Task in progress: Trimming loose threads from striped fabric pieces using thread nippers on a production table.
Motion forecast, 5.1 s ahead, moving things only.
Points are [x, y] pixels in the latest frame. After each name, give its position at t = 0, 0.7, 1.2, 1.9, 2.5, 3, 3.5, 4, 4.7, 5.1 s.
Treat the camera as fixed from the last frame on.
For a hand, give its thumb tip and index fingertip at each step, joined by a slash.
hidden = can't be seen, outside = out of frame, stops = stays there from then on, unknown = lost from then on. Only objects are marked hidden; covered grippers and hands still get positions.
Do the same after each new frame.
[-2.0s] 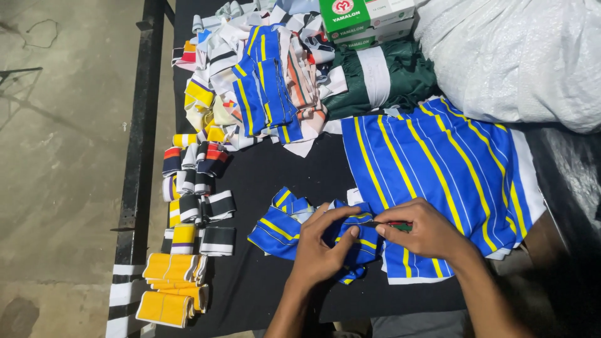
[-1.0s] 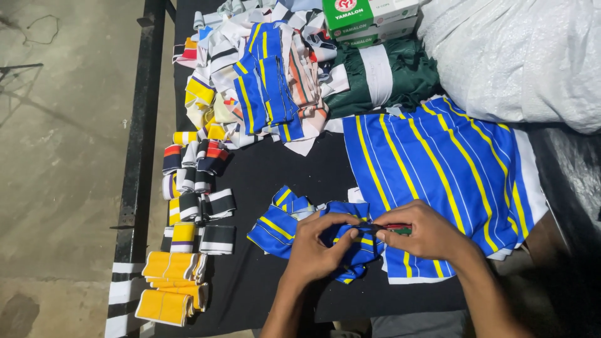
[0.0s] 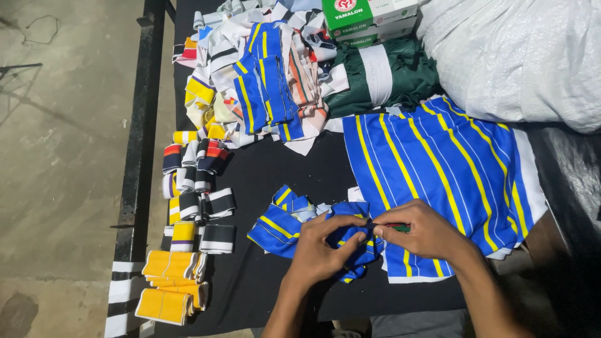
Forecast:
red and green thread nippers: [393, 226] [392, 226] [392, 226] [394, 228] [395, 226] [391, 218] [408, 223] [404, 213] [399, 212] [395, 214]
left hand: [364, 233]/[364, 222] [365, 234]/[366, 221] [365, 234]/[366, 221] [367, 237]/[368, 223] [361, 233]/[364, 215] [353, 234]/[356, 208] [329, 236]/[315, 241] [328, 235]/[337, 247] [352, 237]/[368, 233] [367, 241]/[371, 227]
right hand: [374, 230]/[368, 228] [374, 231]/[368, 227] [373, 232]/[369, 228] [374, 232]/[369, 228] [383, 235]/[376, 231] [373, 231]/[364, 221] [387, 236]/[385, 234] [386, 222]/[381, 222] [380, 220]/[375, 218] [375, 220]/[370, 212]

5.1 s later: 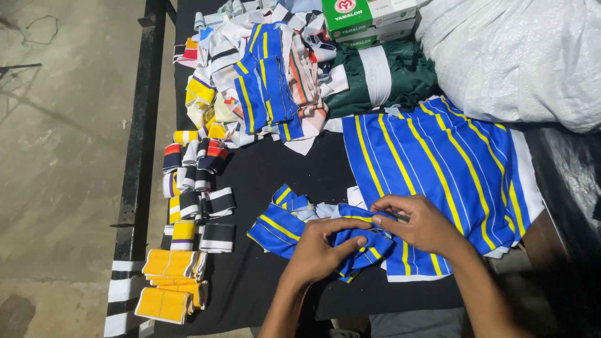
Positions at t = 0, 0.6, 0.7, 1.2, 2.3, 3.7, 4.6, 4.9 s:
left hand: [367, 239]/[371, 225] [357, 225]/[357, 210] [356, 225]/[357, 211] [357, 226]/[358, 211] [362, 229]/[364, 215] [367, 232]/[368, 216] stops
right hand: [375, 218]/[370, 211] [376, 227]/[368, 220] stops

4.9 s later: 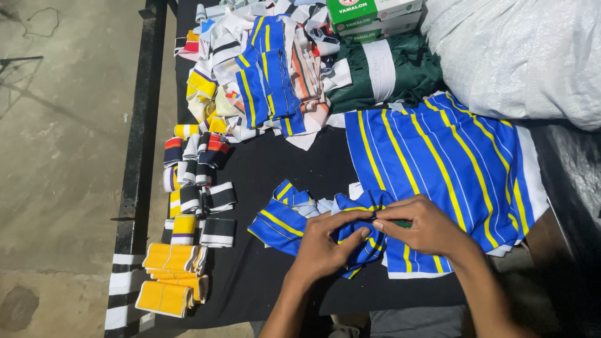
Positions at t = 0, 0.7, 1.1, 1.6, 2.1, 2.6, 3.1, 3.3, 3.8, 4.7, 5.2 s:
red and green thread nippers: [396, 222] [397, 222] [396, 222] [400, 213] [394, 202] [407, 191] [403, 196] [396, 207] [390, 219] stops
left hand: [369, 230]/[371, 214] [371, 231]/[372, 213] [371, 232]/[373, 212] [363, 226]/[365, 208] [360, 234]/[369, 231] [356, 223]/[363, 218] [352, 221]/[361, 213] [354, 221]/[357, 211] [355, 222]/[356, 208] [360, 227]/[363, 213] [360, 228]/[364, 213]
right hand: [375, 227]/[370, 220] [374, 226]/[370, 225] [373, 226]/[371, 227] [391, 219]/[380, 212] [378, 213]/[378, 211] [388, 201]/[387, 196] [383, 200]/[380, 191] [382, 213]/[372, 207] [379, 224]/[366, 226] [379, 224]/[363, 223] [378, 223]/[363, 221]

